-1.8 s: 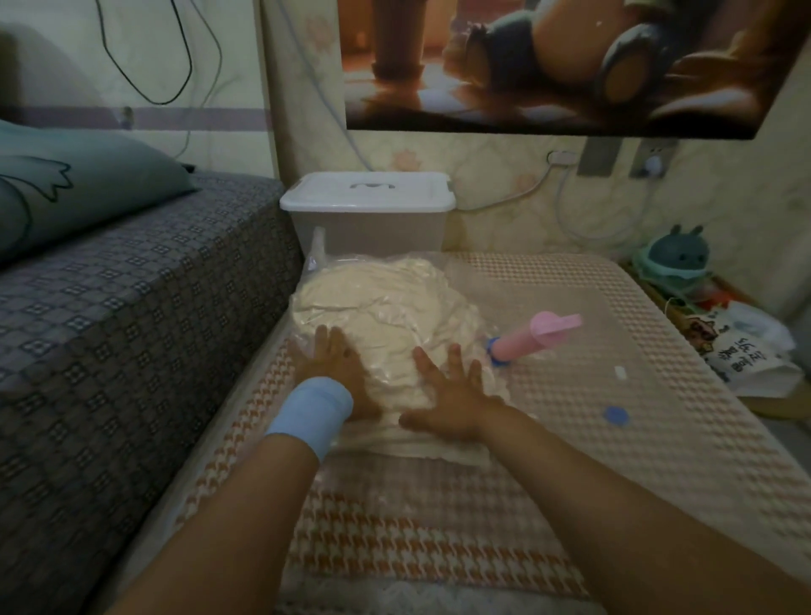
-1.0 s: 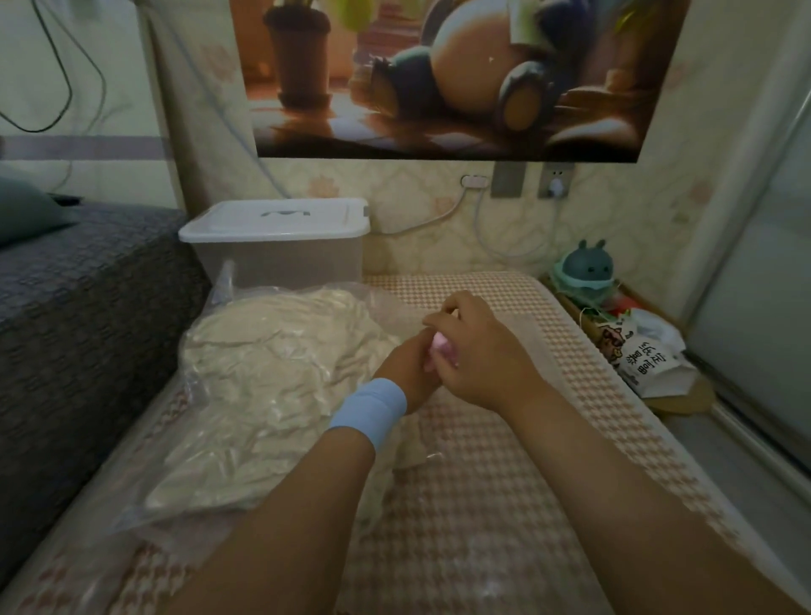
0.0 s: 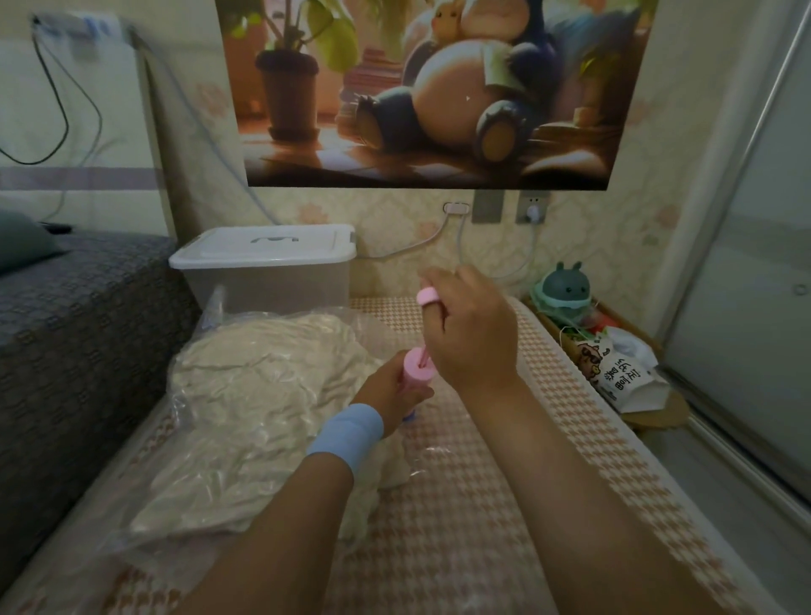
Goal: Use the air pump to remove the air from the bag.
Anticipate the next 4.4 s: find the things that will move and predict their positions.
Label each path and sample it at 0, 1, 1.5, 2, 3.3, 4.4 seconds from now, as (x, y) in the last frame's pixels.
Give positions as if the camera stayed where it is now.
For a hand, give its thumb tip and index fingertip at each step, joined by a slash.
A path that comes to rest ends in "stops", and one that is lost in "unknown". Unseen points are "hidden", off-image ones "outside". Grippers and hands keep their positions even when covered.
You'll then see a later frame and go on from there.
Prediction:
right hand: (434, 289)/(427, 277) (435, 318)/(427, 311) (432, 338)/(421, 333) (422, 349)/(416, 352) (430, 246)/(426, 238) (452, 271)/(438, 257)

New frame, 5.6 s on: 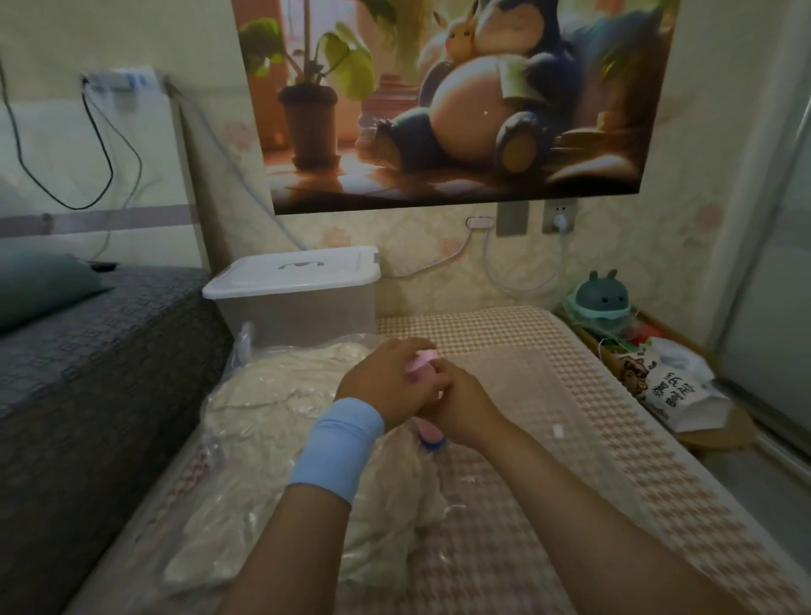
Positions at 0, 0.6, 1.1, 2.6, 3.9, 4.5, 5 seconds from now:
pink hand air pump: (424, 393) (408, 385) (410, 382) (404, 389) (400, 386) stops
left hand: (441, 373)/(438, 353) (385, 307)/(399, 298) (370, 268)/(387, 270) (388, 359)/(404, 338) (388, 352)/(398, 352) (393, 367)/(405, 362) (388, 341)/(401, 331)
right hand: (400, 403)/(405, 372) (395, 402)/(399, 372) (396, 405)/(400, 371) (386, 404)/(393, 378) (386, 405)/(393, 376) (385, 403)/(394, 374) (385, 402)/(392, 385)

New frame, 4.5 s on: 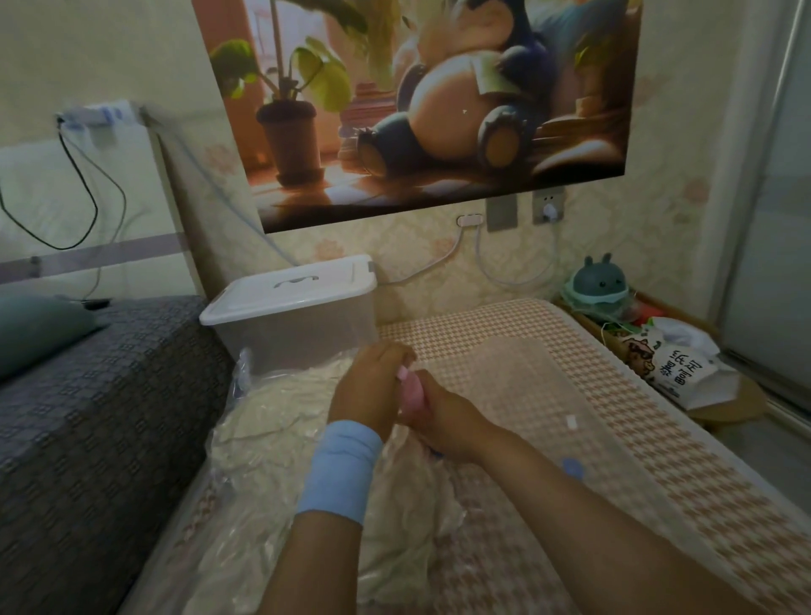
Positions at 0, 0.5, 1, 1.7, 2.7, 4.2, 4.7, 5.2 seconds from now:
pink hand air pump: (411, 396) (408, 391) (417, 394) (440, 394) (448, 395) (446, 394) (438, 408) (438, 407)
left hand: (401, 378)/(412, 370) (393, 352)/(404, 339) (360, 280)/(374, 274) (450, 399)/(450, 371) (470, 399)/(467, 379) (470, 403)/(462, 371) (461, 409)/(460, 390) (462, 416)/(448, 377)
right hand: (396, 413)/(401, 382) (396, 412)/(401, 394) (401, 413)/(405, 377) (431, 366)/(424, 330) (441, 368)/(437, 367) (437, 339)/(437, 343) (434, 382)/(428, 381) (415, 292)/(409, 294)

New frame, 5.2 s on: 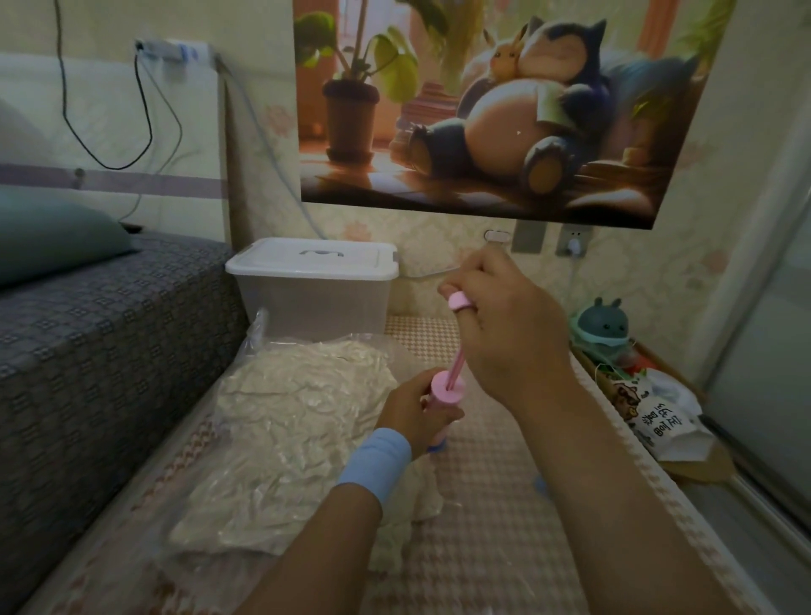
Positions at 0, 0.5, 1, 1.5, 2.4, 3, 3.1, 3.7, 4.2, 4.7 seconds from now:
pink hand air pump: (445, 396) (433, 408) (430, 394) (430, 394) (439, 383) (451, 384) (442, 384) (444, 384) (448, 387) (446, 381)
left hand: (461, 410)/(456, 372) (379, 412)/(389, 369) (331, 423)/(323, 385) (322, 417)/(300, 369) (461, 405)/(460, 373) (467, 402)/(458, 375) (461, 395)/(457, 385) (465, 403)/(454, 372) (449, 399)/(458, 382) (448, 407)/(452, 367)
right hand: (460, 285)/(452, 286) (437, 377)/(433, 337) (332, 477)/(355, 414) (313, 461)/(330, 379) (433, 364)/(445, 355) (471, 288)/(463, 276) (447, 331)/(443, 331) (457, 272)/(448, 267) (428, 387)/(466, 338) (431, 377)/(449, 347)

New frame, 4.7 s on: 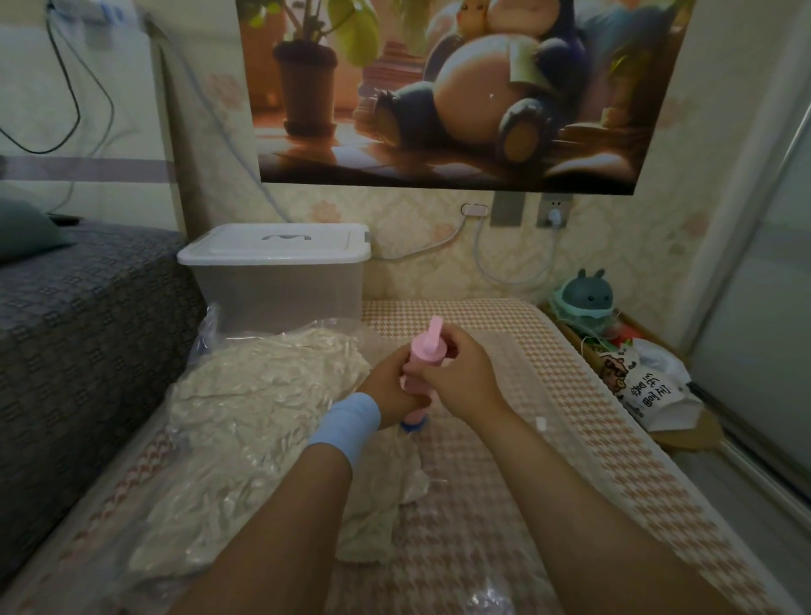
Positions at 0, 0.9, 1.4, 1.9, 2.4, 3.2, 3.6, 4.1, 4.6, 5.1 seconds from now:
pink hand air pump: (423, 368) (416, 364) (421, 361) (450, 360) (520, 415) (502, 425) (508, 384) (585, 383) (632, 426) (574, 434)
clear vacuum bag with cream fabric: (279, 441) (279, 441) (279, 441) (279, 441) (314, 442) (335, 446) (326, 437) (341, 438) (347, 434) (305, 430)
left hand: (427, 396)/(430, 352) (420, 383)/(422, 354) (429, 378)/(423, 358) (468, 368)/(451, 349) (545, 414)/(503, 390) (506, 427)/(493, 384) (510, 389)/(502, 357) (590, 393)/(561, 356) (588, 460)/(601, 443) (492, 439)/(488, 442)
right hand: (407, 365)/(424, 331) (415, 352)/(421, 326) (403, 361)/(429, 329) (479, 342)/(462, 328) (550, 439)/(545, 439) (570, 426)/(558, 435) (549, 422)/(539, 430) (600, 377)/(595, 407) (606, 415)/(628, 428) (550, 413)/(565, 430)

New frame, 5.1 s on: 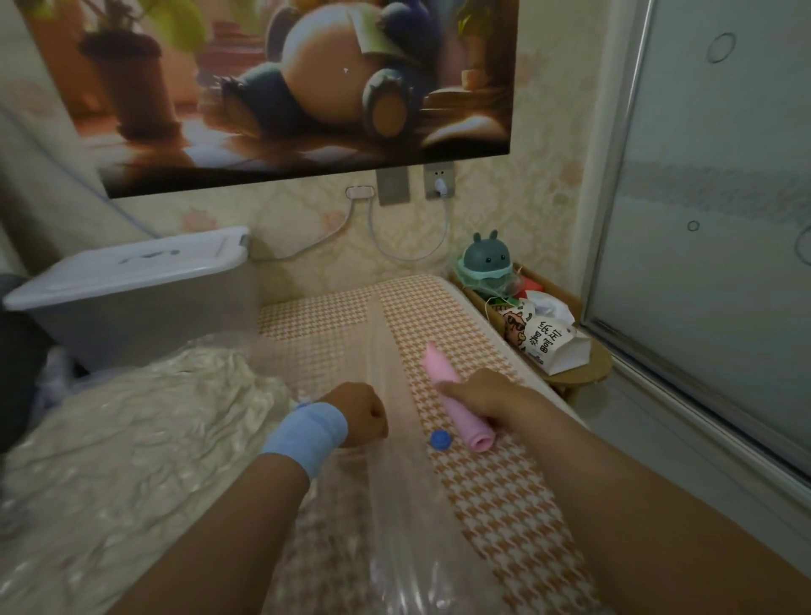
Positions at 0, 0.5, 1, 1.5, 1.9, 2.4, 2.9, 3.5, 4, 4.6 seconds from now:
small blue valve cap: (440, 440) (440, 440) (435, 396) (430, 348) (331, 382) (311, 414) stops
clear vacuum bag with cream fabric: (171, 467) (186, 471) (168, 477) (172, 476) (132, 492) (125, 491) stops
left hand: (382, 424)/(382, 427) (405, 455)/(404, 409) (387, 446)/(382, 395) (384, 380)/(380, 350) (291, 437)/(280, 390) (280, 427)/(276, 382) stops
right hand: (438, 383)/(459, 396) (488, 370)/(474, 348) (430, 430)/(410, 418) (419, 327)/(407, 330) (317, 393)/(319, 377) (306, 421)/(301, 410) (284, 416)/(310, 391) (286, 414)/(319, 404) stops

